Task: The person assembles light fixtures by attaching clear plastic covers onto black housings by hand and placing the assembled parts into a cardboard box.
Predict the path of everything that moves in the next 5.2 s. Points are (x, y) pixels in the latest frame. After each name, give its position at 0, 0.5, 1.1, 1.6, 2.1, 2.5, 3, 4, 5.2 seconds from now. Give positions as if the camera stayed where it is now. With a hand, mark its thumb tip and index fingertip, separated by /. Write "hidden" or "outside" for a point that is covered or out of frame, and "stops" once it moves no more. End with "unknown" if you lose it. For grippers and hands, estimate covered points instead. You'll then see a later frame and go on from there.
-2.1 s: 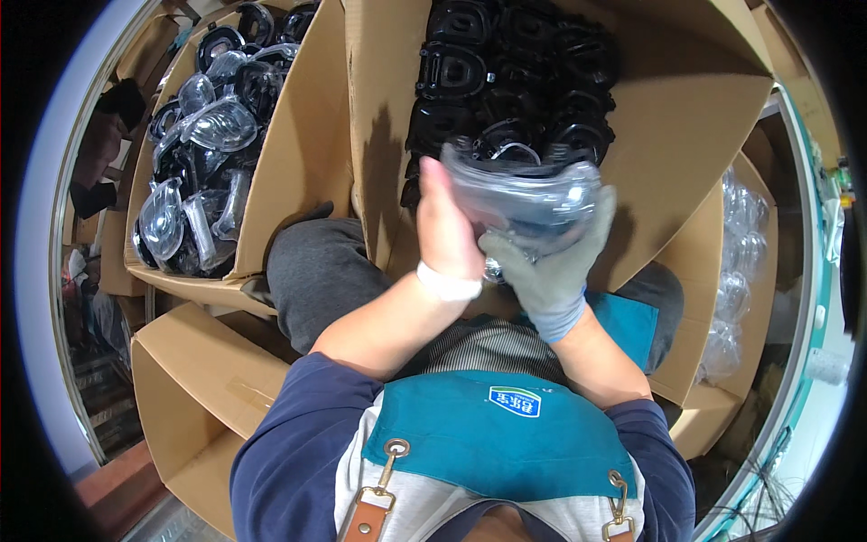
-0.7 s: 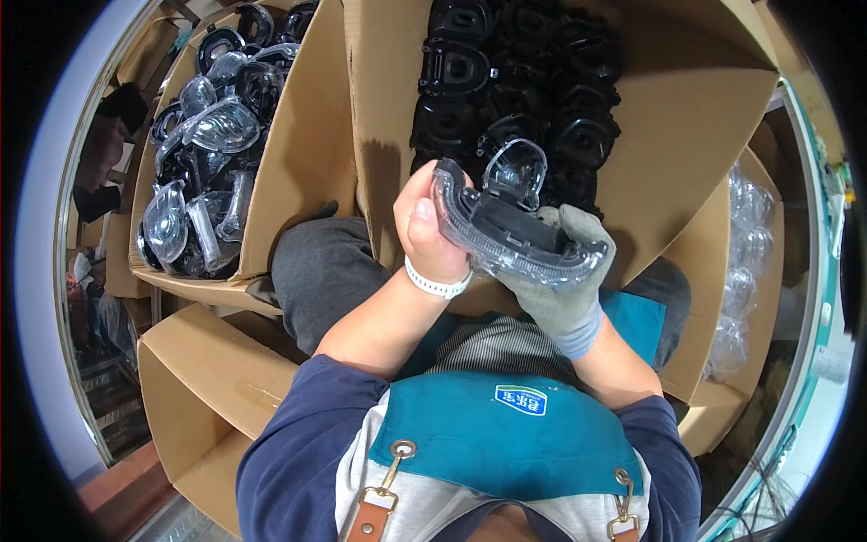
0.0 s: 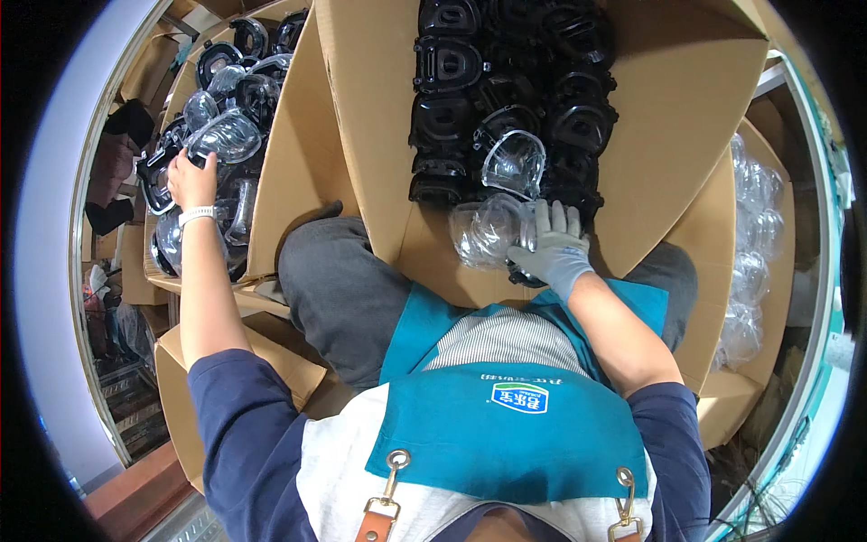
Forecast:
clear plastic cover: (513, 164) (520, 163) (547, 235) (607, 193) (630, 189) (635, 187) (658, 203) (631, 196) (591, 165)
black plastic housing: (572, 176) (572, 176) (572, 176) (572, 176) (598, 127) (594, 126) (650, 186) (630, 197) (605, 174)
left hand: (209, 155)/(180, 147) (502, 180)/(484, 155) (571, 172)/(586, 149) (589, 129)/(596, 109) (566, 145)/(577, 117) (574, 154)/(563, 129) (592, 249)/(599, 185) (609, 207)/(577, 151) (505, 119)/(545, 113)
right hand: (516, 250)/(548, 201) (544, 205)/(573, 174) (599, 191)/(540, 181) (641, 183)/(595, 162) (652, 191)/(607, 160) (662, 182)/(628, 153) (653, 192)/(628, 161) (603, 237)/(638, 176) (608, 209)/(648, 180)

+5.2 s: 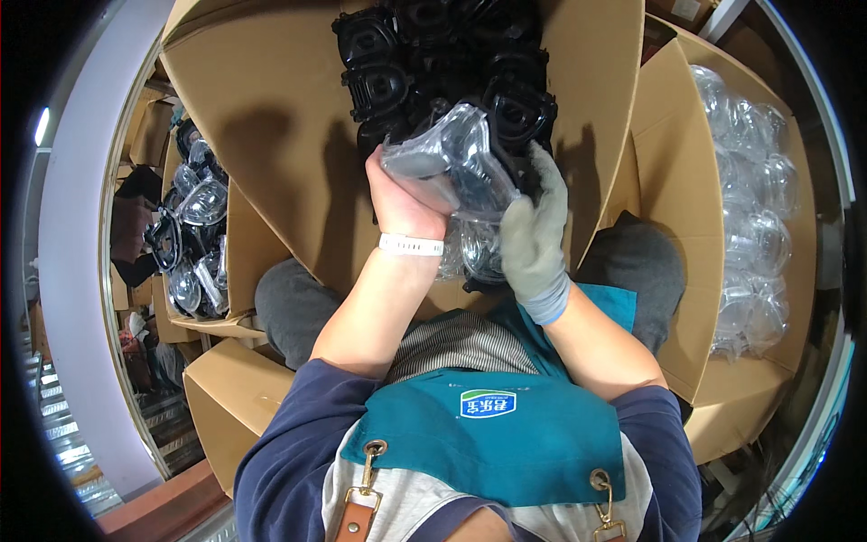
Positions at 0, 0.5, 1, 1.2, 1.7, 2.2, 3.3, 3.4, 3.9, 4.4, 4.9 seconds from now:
clear plastic cover: (451, 165) (441, 168) (464, 206) (450, 212) (447, 229) (413, 222) (451, 233) (456, 233) (543, 227) (514, 250) (187, 271)
black plastic housing: (454, 173) (446, 171) (463, 192) (454, 202) (448, 218) (421, 213) (442, 221) (446, 222) (515, 218) (462, 251) (149, 311)
left hand: (384, 141)/(426, 120) (376, 142)/(412, 119) (381, 163)/(419, 155) (365, 159)/(411, 165) (370, 190)/(411, 178) (401, 176)/(405, 180) (395, 235)/(387, 185) (406, 239)/(387, 191) (481, 275)/(469, 201) (437, 325)/(406, 310) (169, 310)/(169, 298)
right hand: (489, 206)/(545, 157) (501, 185)/(488, 197) (523, 173)/(504, 199) (449, 258)/(487, 208) (445, 272)/(482, 224) (464, 255)/(468, 225) (451, 264)/(496, 197) (450, 270)/(500, 196) (574, 171)/(529, 172) (508, 175)/(471, 181) unknown

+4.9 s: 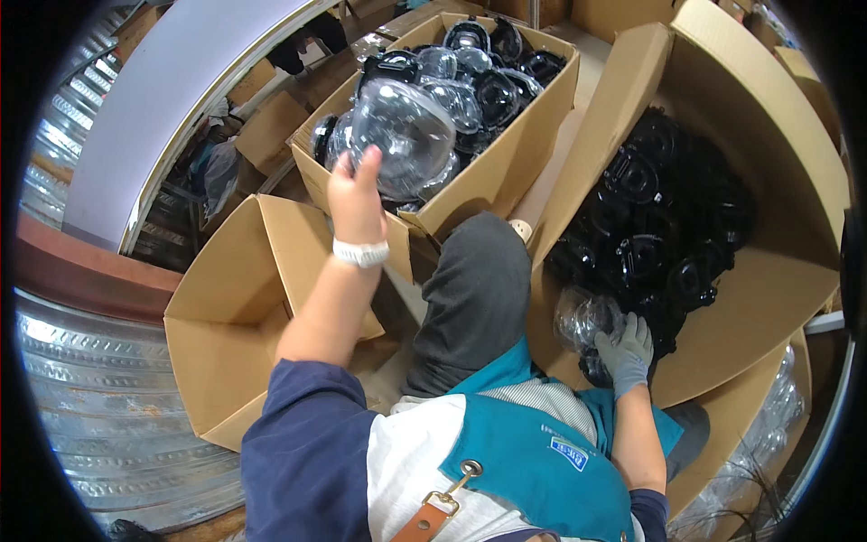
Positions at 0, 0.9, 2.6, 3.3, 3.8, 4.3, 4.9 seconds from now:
clear plastic cover: (401, 135) hidden (462, 133) stops
black plastic housing: (401, 135) hidden (458, 136) stops
clear plastic cover: (600, 322) (600, 322) (644, 369) (700, 374) (621, 360) (674, 306) (662, 293)
black plastic housing: (641, 260) (641, 260) (641, 260) (652, 244) (624, 351) (660, 304) (647, 300)
left hand: (371, 149)/(372, 138) (389, 81)/(347, 76) (654, 348)/(652, 345) (626, 269)/(629, 247) (663, 334)/(678, 298) (667, 327)/(684, 260) (670, 304)/(676, 256)

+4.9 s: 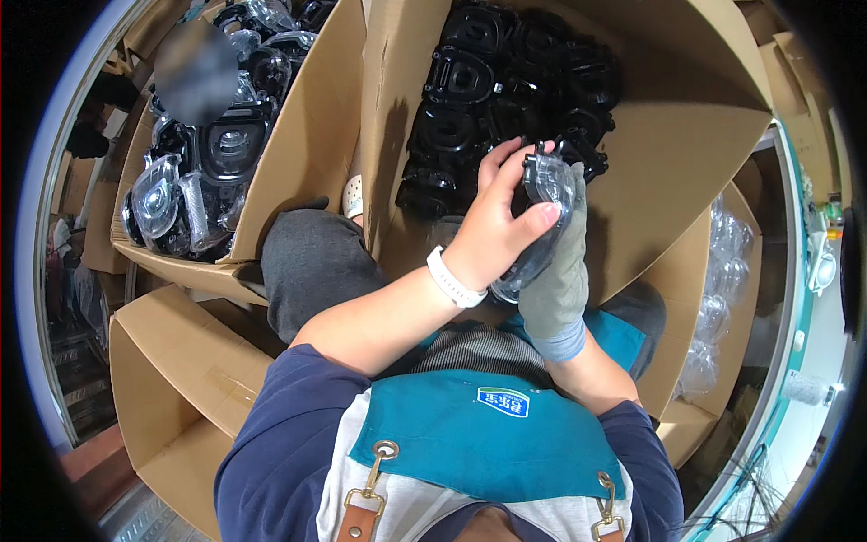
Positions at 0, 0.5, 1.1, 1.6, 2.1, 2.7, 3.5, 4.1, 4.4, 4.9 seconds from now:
clear plastic cover: (542, 217) (565, 193) (517, 192) (530, 197) (553, 232) (549, 234) (588, 270) (630, 301) (599, 291) (614, 311)
black plastic housing: (528, 217) (558, 205) (532, 195) (538, 188) (567, 223) (566, 234) (633, 276) (704, 303) (672, 293) (682, 326)
left hand: (560, 218)/(545, 152) (523, 181)/(532, 179) (444, 131)/(496, 130) (419, 127)/(468, 131) (428, 151)/(477, 175) (427, 148)/(481, 175) (481, 242)/(501, 197) (481, 233)/(507, 182) (464, 246)/(494, 198) (478, 265)/(483, 195)
right hand: (556, 219)/(570, 172) (579, 210)/(576, 171) (549, 242)/(542, 224) (563, 238)/(571, 204) (555, 249)/(577, 229) (488, 292)/(577, 227) (498, 313)/(539, 281) (512, 358)/(566, 304) (509, 339)/(556, 306) (509, 328)/(558, 291)

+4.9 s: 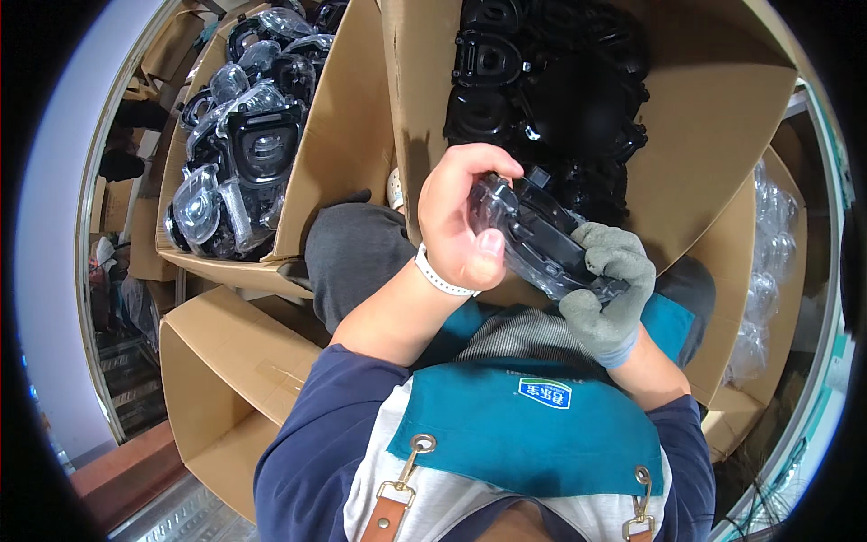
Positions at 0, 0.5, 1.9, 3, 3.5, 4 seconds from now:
clear plastic cover: (535, 248) (545, 238) (182, 146) stops
black plastic housing: (545, 234) (547, 230) (180, 149) stops
left hand: (504, 240)/(507, 169) (521, 213)/(505, 159) (165, 160)/(166, 148) unknown
right hand: (548, 306)/(594, 265) (548, 271)/(604, 249) (559, 273)/(578, 206) (549, 258)/(574, 200) stops

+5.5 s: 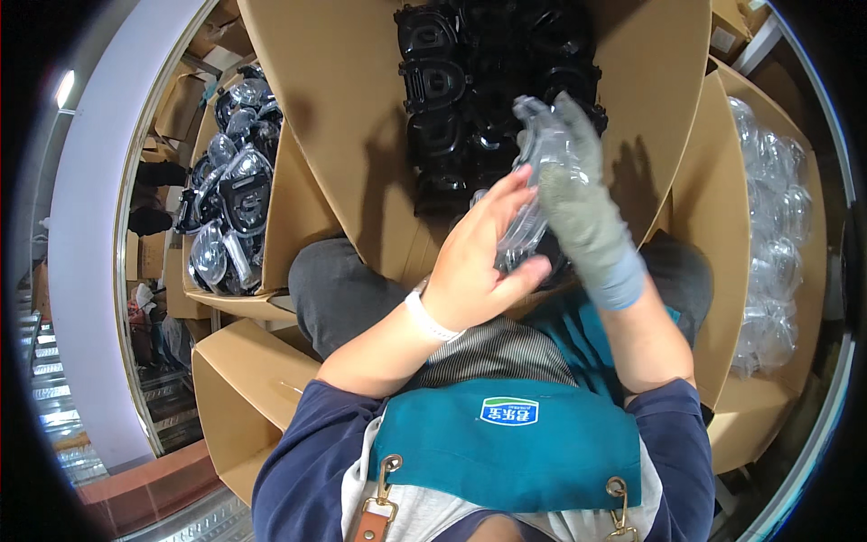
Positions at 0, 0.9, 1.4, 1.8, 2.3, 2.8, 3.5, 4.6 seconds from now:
clear plastic cover: (539, 183) (584, 151) (576, 153) (564, 169) (549, 164) (559, 164) (546, 174) (508, 152)
black plastic housing: (436, 133) (420, 137) (443, 139) (533, 179) (515, 170) (529, 170) (526, 179) (506, 158)
left hand: (534, 272)/(525, 191) (392, 139)/(396, 150) (466, 137)/(452, 132) (541, 190)/(512, 133) (537, 192)/(494, 133) (549, 193)/(507, 136) (540, 168)/(528, 127) (413, 130)/(461, 106)
right hand: (546, 160)/(541, 111) (660, 138)/(574, 103) (584, 140)/(568, 127) (574, 167)/(566, 139) (549, 191)/(569, 130) (573, 174)/(578, 123) (577, 166)/(563, 128) (556, 198)/(550, 207)

